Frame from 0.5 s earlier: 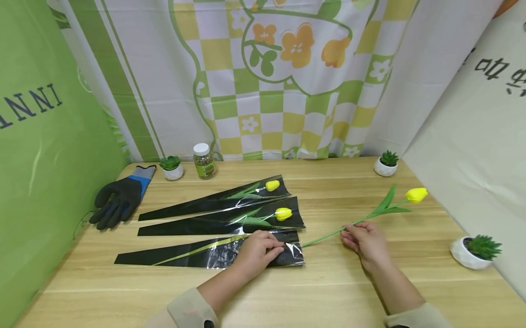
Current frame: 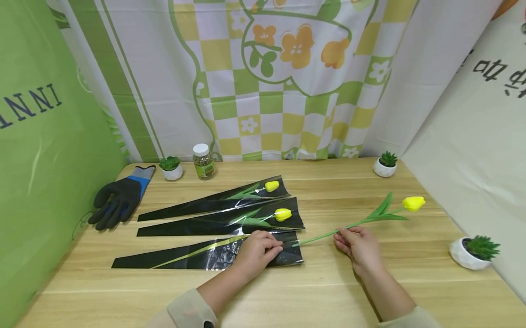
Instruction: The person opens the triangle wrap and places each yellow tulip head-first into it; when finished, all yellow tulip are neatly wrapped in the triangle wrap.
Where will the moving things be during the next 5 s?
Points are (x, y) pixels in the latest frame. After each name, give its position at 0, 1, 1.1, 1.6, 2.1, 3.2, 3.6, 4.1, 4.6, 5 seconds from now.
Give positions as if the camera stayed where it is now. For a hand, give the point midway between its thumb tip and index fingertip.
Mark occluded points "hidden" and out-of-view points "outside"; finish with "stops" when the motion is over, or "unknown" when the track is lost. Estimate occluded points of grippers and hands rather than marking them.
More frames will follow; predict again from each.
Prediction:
yellow tulip with green stem: (370, 219) (334, 226) (334, 226) (331, 229) (328, 232) (327, 232) (327, 232) (324, 235) (318, 239) (306, 243)
right hand: (344, 228) (311, 236) (309, 236) (309, 238) (311, 241) (370, 212) (364, 216) (361, 221) (355, 226) (343, 231)

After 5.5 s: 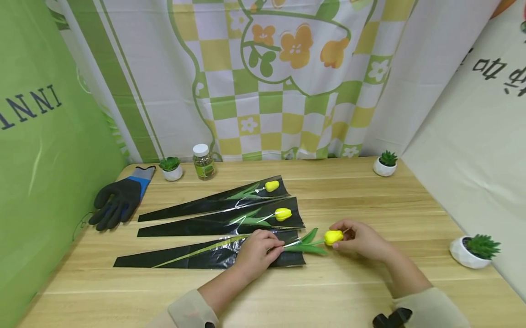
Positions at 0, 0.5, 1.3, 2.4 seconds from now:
right hand: (333, 236) (325, 240) (315, 242) unknown

